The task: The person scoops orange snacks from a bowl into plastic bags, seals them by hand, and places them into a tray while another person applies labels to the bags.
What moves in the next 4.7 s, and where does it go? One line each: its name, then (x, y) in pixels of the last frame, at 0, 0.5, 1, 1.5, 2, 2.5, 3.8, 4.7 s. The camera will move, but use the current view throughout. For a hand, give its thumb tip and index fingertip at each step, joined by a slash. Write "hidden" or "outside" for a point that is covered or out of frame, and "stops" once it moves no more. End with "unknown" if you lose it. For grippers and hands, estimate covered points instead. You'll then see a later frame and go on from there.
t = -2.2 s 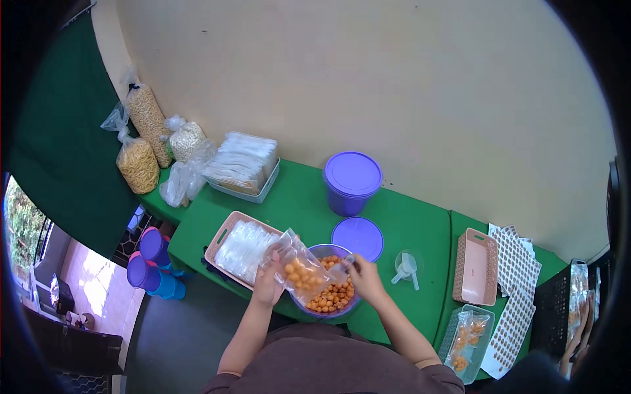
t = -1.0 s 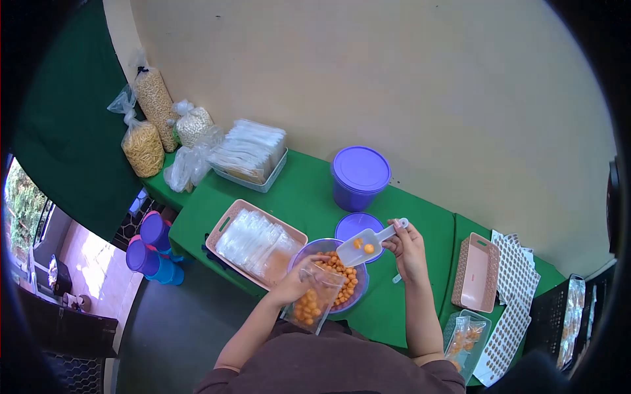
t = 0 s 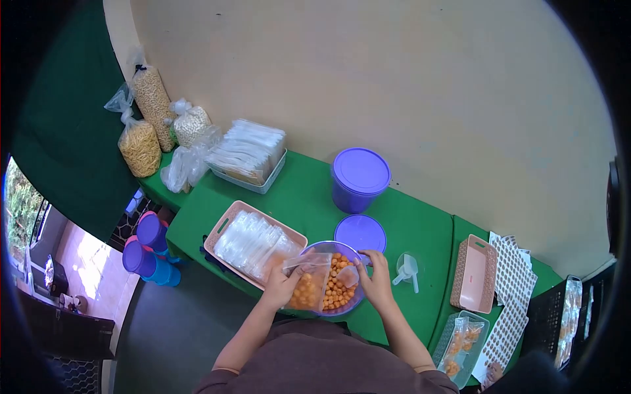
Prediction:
translucent white plastic scoop: (350, 273) (339, 280) (326, 287) (326, 287) (326, 287) (326, 287) (326, 287) hidden
clear zip bag of orange snacks: (308, 284) (329, 293) (409, 277) (465, 338) (461, 343) stops
clear zip bag for orange snacks: hidden hidden hidden hidden (271, 241) (334, 261) (324, 275) (320, 282)
left hand: (309, 267)/(314, 257) (327, 279)/(327, 275) (301, 264)/(305, 257) (268, 268)/(264, 257) (255, 254)/(246, 253) (257, 266)/(247, 266) (323, 281)/(315, 258) (325, 299)/(339, 285)
right hand: (358, 262)/(363, 252) (336, 279)/(333, 276) (439, 273)/(433, 273) (481, 336)/(480, 351) (457, 291)/(475, 296) (346, 258)/(341, 259) (344, 278)/(342, 273) (340, 284)/(347, 268)

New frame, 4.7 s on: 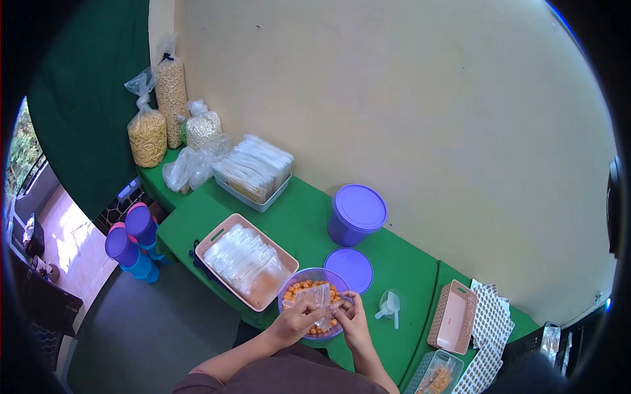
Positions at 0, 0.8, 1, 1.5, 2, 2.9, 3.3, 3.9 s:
clear zip bag for orange snacks: (314, 304) (315, 313) (317, 311) (298, 303) (293, 298) (263, 286) (271, 289) (275, 293)
left hand: (314, 321)/(333, 308) (327, 324)/(320, 289) (323, 316)/(323, 296) (302, 300)/(293, 291) (309, 311)/(291, 271) (280, 294)/(267, 273) (287, 297)/(277, 275) (290, 301)/(283, 279)
right hand: (333, 308)/(341, 294) (328, 320)/(330, 298) (330, 315)/(338, 297) (299, 332)/(312, 294) (296, 320)/(307, 292) (330, 308)/(328, 299) (340, 302)/(336, 293) (324, 304)/(325, 306)

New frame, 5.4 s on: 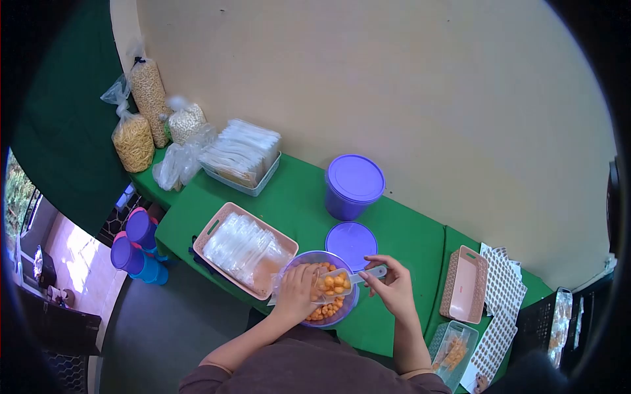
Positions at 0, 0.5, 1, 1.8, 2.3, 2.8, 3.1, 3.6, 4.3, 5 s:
translucent white plastic scoop: (344, 281) (349, 277) (353, 286) (377, 264) (323, 288) stops
clear zip bag for orange snacks: (304, 286) (309, 286) (316, 287) (307, 277) (307, 287) (325, 303) (325, 305) (308, 314) (336, 369) outside
left hand: (322, 296)/(318, 268) (332, 297)/(320, 265) (337, 301)/(328, 265) (321, 281)/(314, 259) (311, 272)/(307, 256) (341, 296)/(341, 290) (340, 302)/(343, 296) (312, 303)/(318, 302) (324, 361)/(341, 353) outside
right hand: (363, 278)/(365, 262) (370, 273)/(370, 263) (365, 292)/(374, 278) (396, 266)/(398, 259) (362, 278)/(363, 269) (356, 300)/(355, 297) (352, 317)/(353, 307) (331, 339)/(333, 331) outside outside

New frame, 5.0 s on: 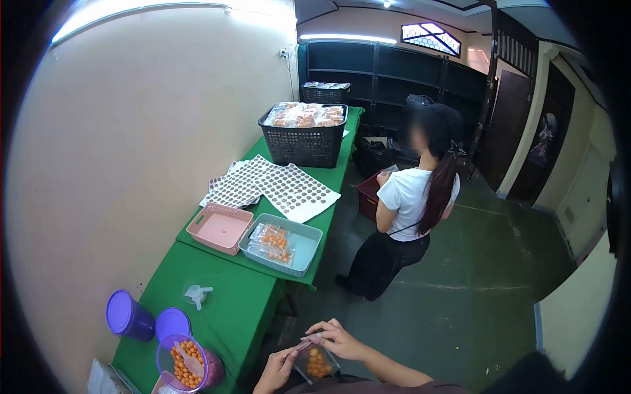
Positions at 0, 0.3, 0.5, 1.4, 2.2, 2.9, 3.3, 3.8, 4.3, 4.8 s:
clear zip bag for orange snacks: (317, 360) (332, 299) (316, 253) (301, 248) stops
clear zip bag for orange snacks: hidden hidden hidden hidden hidden hidden outside (161, 386) (167, 380) (174, 375)
left hand: (297, 351)/(304, 343) (256, 325)/(253, 310) (247, 307)/(244, 293) (246, 344)/(244, 338) outside outside outside outside/(139, 387) (161, 380)/(156, 368) (183, 372)/(174, 372)
right hand: (314, 340)/(308, 338) (331, 291)/(330, 290) (317, 256)/(312, 250) (308, 330)/(301, 312) outside/(230, 393) outside outside outside (186, 383)/(182, 377) (178, 374)/(174, 357)

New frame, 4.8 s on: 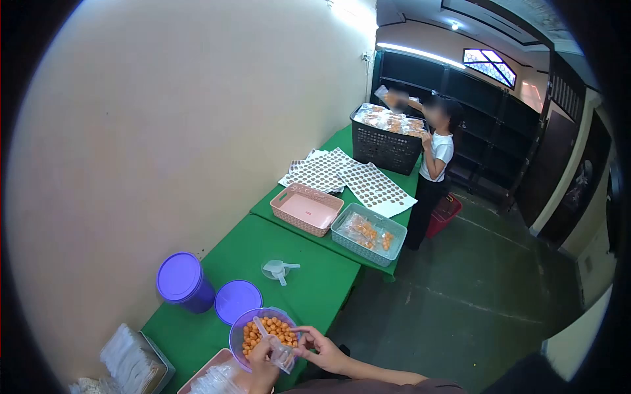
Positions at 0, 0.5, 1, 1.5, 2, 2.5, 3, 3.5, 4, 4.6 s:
translucent white plastic scoop: (265, 332) (265, 332) (265, 332) (265, 332) (272, 343) (254, 331) (267, 339) (257, 332) (263, 337) (265, 331)
clear zip bag for orange snacks: (280, 355) (290, 355) (239, 363) (212, 377) (170, 386) (185, 378) (203, 380) (201, 379) (206, 376) (240, 352)
left hand: (286, 351)/(275, 351) (302, 362)/(293, 344) (248, 359)/(230, 349) (193, 372)/(187, 369) (169, 377)/(159, 375) (189, 370)/(176, 368) (205, 371)/(188, 367) (203, 370)/(188, 367) (208, 367)/(192, 363) (257, 355)/(235, 340)
right hand: (296, 352)/(290, 333) (297, 356)/(293, 336) (267, 376)/(255, 333) (246, 385)/(228, 363) (270, 331)/(260, 328) (263, 328)/(260, 326) (269, 339)/(277, 339) (251, 325)/(251, 325) (268, 315)/(264, 322) (284, 304)/(277, 310)

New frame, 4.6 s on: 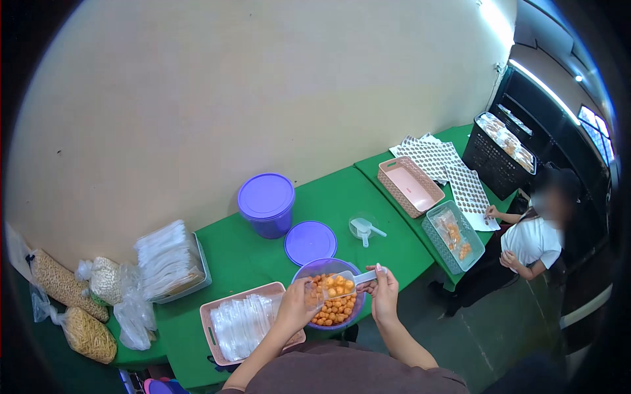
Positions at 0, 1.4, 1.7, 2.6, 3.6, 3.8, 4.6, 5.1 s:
translucent white plastic scoop: (343, 284) (332, 300) (344, 281) (339, 306) (352, 302) (352, 305) (362, 310) (343, 306)
clear zip bag for orange snacks: (309, 295) (290, 294) (302, 297) (303, 297) (321, 307) (321, 306) (316, 306) (301, 313)
left hand: (323, 303)/(309, 281) (303, 294)/(289, 279) (311, 301)/(300, 282) (316, 298)/(305, 283) (331, 315)/(328, 293) (333, 315)/(328, 294) (331, 311)/(318, 285) (276, 296)/(285, 271)
right hand: (382, 266)/(370, 269) (347, 275)/(342, 281) (374, 258)/(364, 266) (342, 289)/(344, 293) (370, 292)/(366, 290) (361, 303)/(361, 293) (368, 319)/(378, 307) (355, 299)/(356, 289)

